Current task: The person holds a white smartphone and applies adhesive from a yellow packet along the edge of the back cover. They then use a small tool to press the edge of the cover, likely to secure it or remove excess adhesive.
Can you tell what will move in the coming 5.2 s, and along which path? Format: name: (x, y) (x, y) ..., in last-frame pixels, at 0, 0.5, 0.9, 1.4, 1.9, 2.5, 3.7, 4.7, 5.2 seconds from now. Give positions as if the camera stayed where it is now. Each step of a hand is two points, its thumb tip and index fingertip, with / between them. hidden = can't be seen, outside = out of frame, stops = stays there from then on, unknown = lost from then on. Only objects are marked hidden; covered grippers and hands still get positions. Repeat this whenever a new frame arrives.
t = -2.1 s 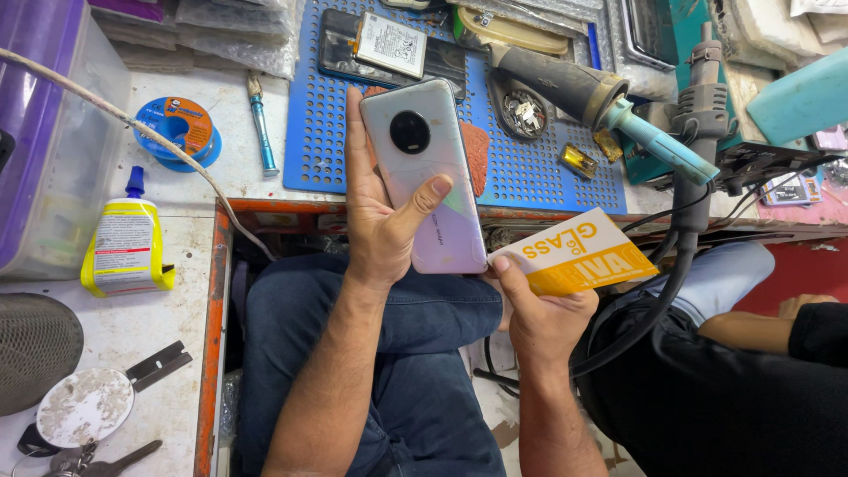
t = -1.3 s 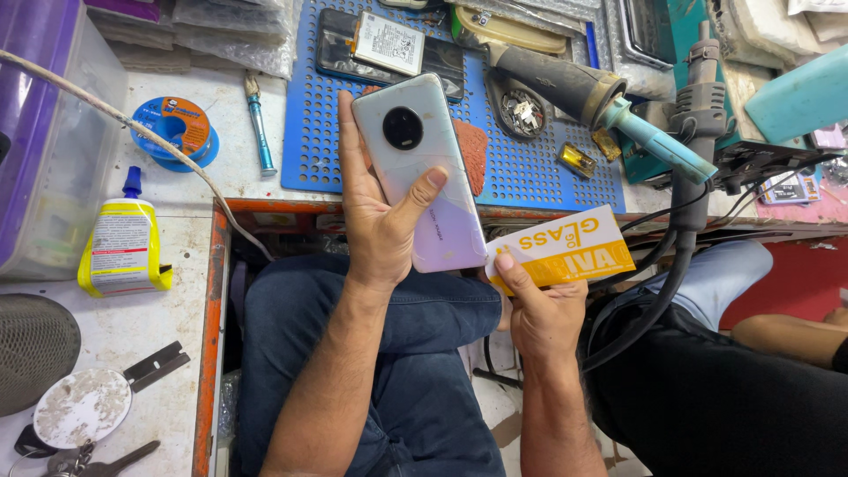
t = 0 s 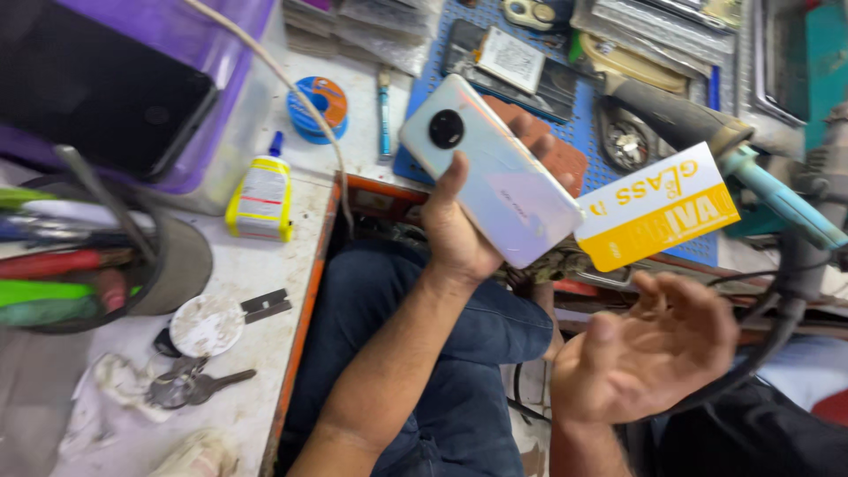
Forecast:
white iridescent smartphone: (492, 170) (488, 171) (477, 171) (474, 173) (470, 172) (468, 172) (473, 170) stops
yellow and white plastic card: (655, 208) (641, 193) (638, 177) (630, 172) (626, 171) (625, 171) (622, 171) (622, 178) (630, 219)
white needle-tip squeeze bottle: (199, 457) (166, 471) (624, 237) (730, 177) (723, 172) (724, 177) (377, 409) hidden hidden
left hand: (452, 160)/(507, 120) (467, 167)/(509, 128) (445, 167)/(487, 118) (448, 168)/(477, 120) (448, 169)/(471, 119) (447, 169)/(471, 119) (451, 167)/(481, 114) (459, 170)/(485, 128) (471, 169)/(491, 129)
right hand: (592, 310)/(707, 294) (206, 465)/(156, 426) (598, 256)/(657, 198) (748, 223)/(737, 188) (737, 211)/(715, 176) (742, 217)/(726, 183) (388, 447)/(384, 375) (582, 195)/(583, 181) (583, 219)/(596, 204)

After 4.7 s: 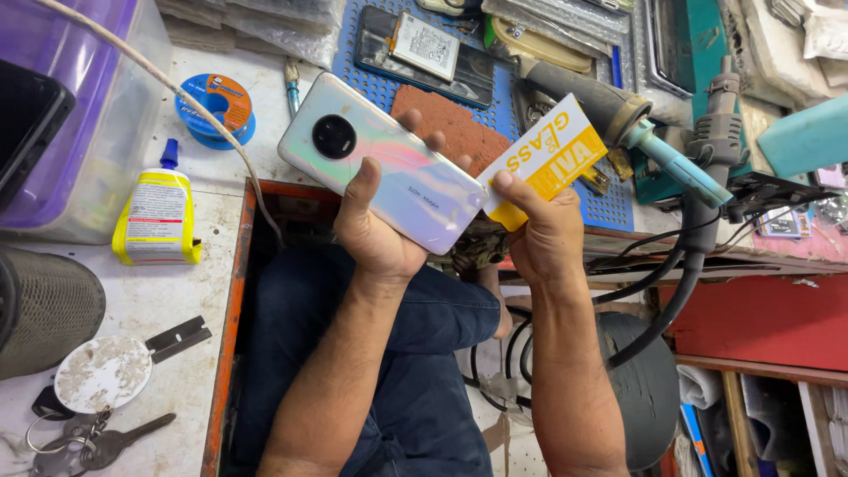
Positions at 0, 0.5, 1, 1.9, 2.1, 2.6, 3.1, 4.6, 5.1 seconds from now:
white iridescent smartphone: (383, 163) (389, 163) (386, 162) (384, 157) (383, 159) (382, 158) (379, 160) (456, 136) (394, 157)
yellow and white plastic card: (543, 159) (554, 202) (546, 204) (522, 219) (518, 227) (514, 234) (511, 242) (612, 130) (548, 111)
left hand: (366, 164)/(395, 112) (380, 163)/(403, 113) (378, 164)/(398, 116) (376, 160)/(394, 112) (376, 159)/(394, 111) (380, 162)/(393, 116) (383, 163)/(393, 117) (280, 182)/(419, 95) (440, 206)/(358, 92)
right hand: (506, 180)/(506, 164) (509, 205)/(521, 188) (500, 208)/(511, 191) (475, 230)/(492, 203) (468, 236)/(486, 215) (467, 243)/(486, 222) (466, 247)/(484, 226) (590, 142)/(585, 131) (586, 144)/(679, 112)

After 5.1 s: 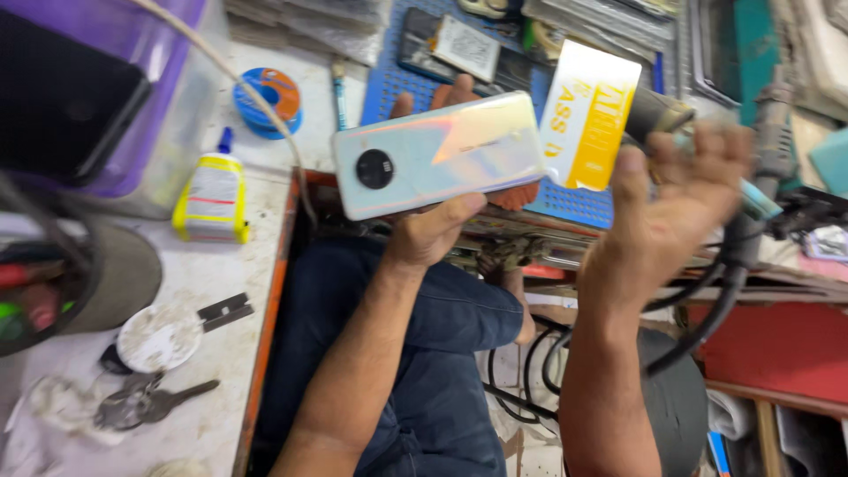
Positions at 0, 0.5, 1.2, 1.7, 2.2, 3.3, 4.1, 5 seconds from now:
white iridescent smartphone: (440, 155) (437, 160) (413, 161) (415, 160) (416, 161) (421, 167) (425, 169) (417, 174)
yellow and white plastic card: (588, 115) (583, 113) (555, 99) (555, 99) (556, 100) (571, 167) (592, 184) (578, 197)
white needle-tip squeeze bottle: (179, 469) (412, 307) (667, 130) (652, 128) (694, 133) hidden (208, 434) (208, 434)
left hand: (480, 202)/(412, 95) (484, 200)/(419, 99) (470, 194)/(394, 100) (469, 195)/(396, 100) (469, 195)/(396, 100) (443, 184)/(430, 121) (460, 172)/(432, 117) (452, 172)/(407, 128)
right hand: (624, 146)/(716, 119) outside (687, 162)/(657, 129) (662, 155)/(627, 129) (687, 169)/(689, 121) (590, 178)/(571, 156) (540, 184)/(550, 176) (532, 174)/(544, 172)

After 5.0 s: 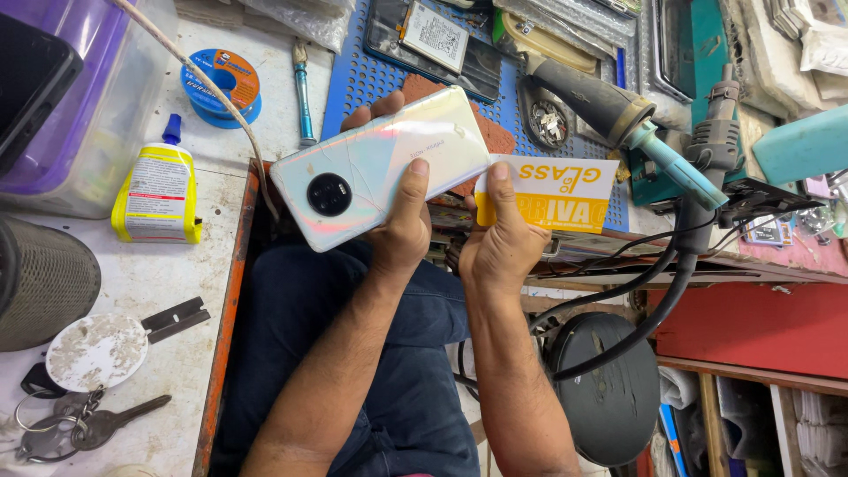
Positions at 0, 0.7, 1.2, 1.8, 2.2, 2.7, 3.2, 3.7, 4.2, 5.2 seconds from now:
white iridescent smartphone: (380, 167) (376, 165) (376, 165) (375, 165) (375, 166) (376, 165) (393, 155) (391, 160) (405, 160) (434, 169)
yellow and white plastic card: (549, 193) (540, 192) (530, 193) (519, 195) (513, 196) (513, 200) (540, 186) (511, 213) (523, 223) (528, 235)
left hand: (418, 166)/(368, 115) (413, 167)/(363, 113) (409, 165)/(359, 112) (410, 165)/(359, 115) (409, 165)/(358, 116) (411, 165)/(362, 114) (423, 170)/(399, 100) (373, 160)/(423, 108) (349, 149)/(411, 94) (445, 143)/(372, 86)
right hand: (502, 169)/(515, 167) (495, 172)/(505, 169) (491, 172)/(498, 169) (481, 179)/(495, 167) (476, 178)/(488, 169) (474, 183)/(485, 174) (492, 211)/(496, 192) (508, 198)/(505, 179) (513, 206)/(511, 191) (510, 215)/(513, 206)

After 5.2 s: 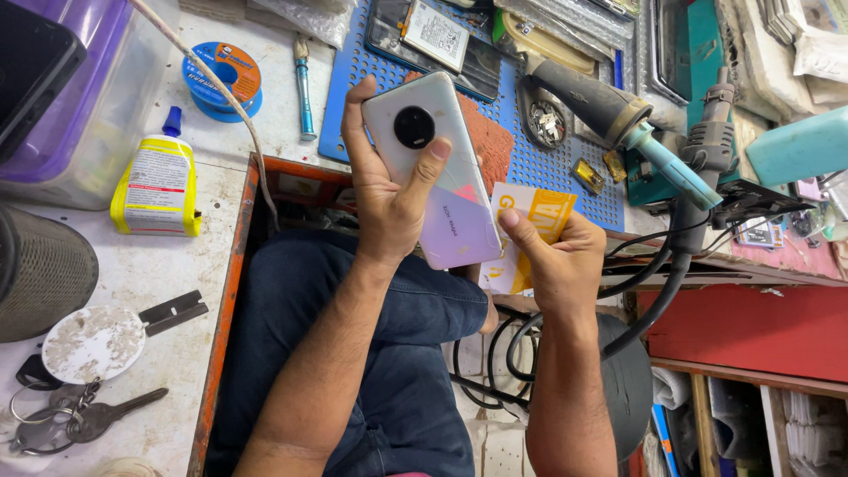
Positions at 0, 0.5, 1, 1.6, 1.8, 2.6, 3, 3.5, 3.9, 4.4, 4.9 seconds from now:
white iridescent smartphone: (435, 170) (436, 172) (443, 194) (448, 191) (447, 191) (454, 201) (453, 201) (452, 200) (454, 199) (454, 196) (446, 190)
yellow and white plastic card: (527, 236) (528, 236) (541, 217) (541, 233) (539, 230) (551, 214) (543, 231) (541, 238) (546, 232) (547, 223) (544, 210)
left hand: (446, 144)/(374, 87) (448, 147)/(378, 87) (460, 167)/(400, 96) (461, 169)/(405, 96) (464, 170)/(406, 103) (472, 179)/(419, 102) (472, 177)/(420, 98) (472, 176)/(420, 98) (471, 176)/(419, 100) (472, 176)/(420, 100) (457, 167)/(397, 101)
right hand: (510, 217)/(513, 207) (509, 214)/(515, 206) (524, 199)/(535, 188) (513, 234)/(517, 223) (515, 230)/(520, 220) (523, 212)/(534, 198) (514, 232)/(523, 216) (511, 236)/(519, 223) (512, 229)/(523, 215) (514, 220)/(524, 206) (511, 211)/(518, 199)

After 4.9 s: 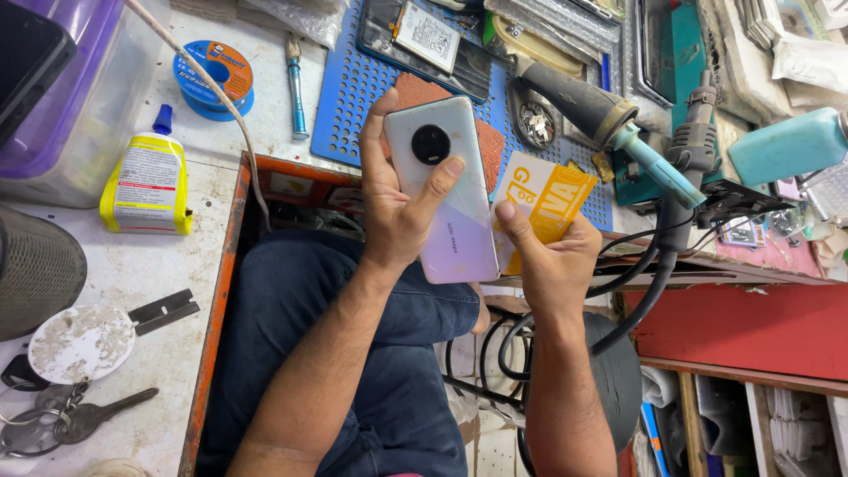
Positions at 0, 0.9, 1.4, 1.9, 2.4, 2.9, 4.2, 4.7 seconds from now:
white iridescent smartphone: (444, 189) (440, 184) (422, 162) (507, 145) (541, 94) (550, 59) (568, 89) (560, 92)
yellow and white plastic card: (541, 209) (557, 218) (520, 239) (622, 131) outside (758, 36) (748, 108) (718, 103)
left hand: (455, 166)/(396, 100) (448, 159)/(382, 95) (417, 149)/(357, 90) (484, 168)/(468, 147) (547, 163)/(554, 1) (583, 139)/outside (593, 131)/(604, 43) (605, 48)/(587, 32)
right hand: (508, 210)/(515, 198) (535, 223)/(541, 215) (508, 239)/(508, 228) (579, 184)/(582, 155) (588, 49)/outside (691, 46)/(687, 28) (668, 106)/(660, 87) (618, 110)/(633, 90)

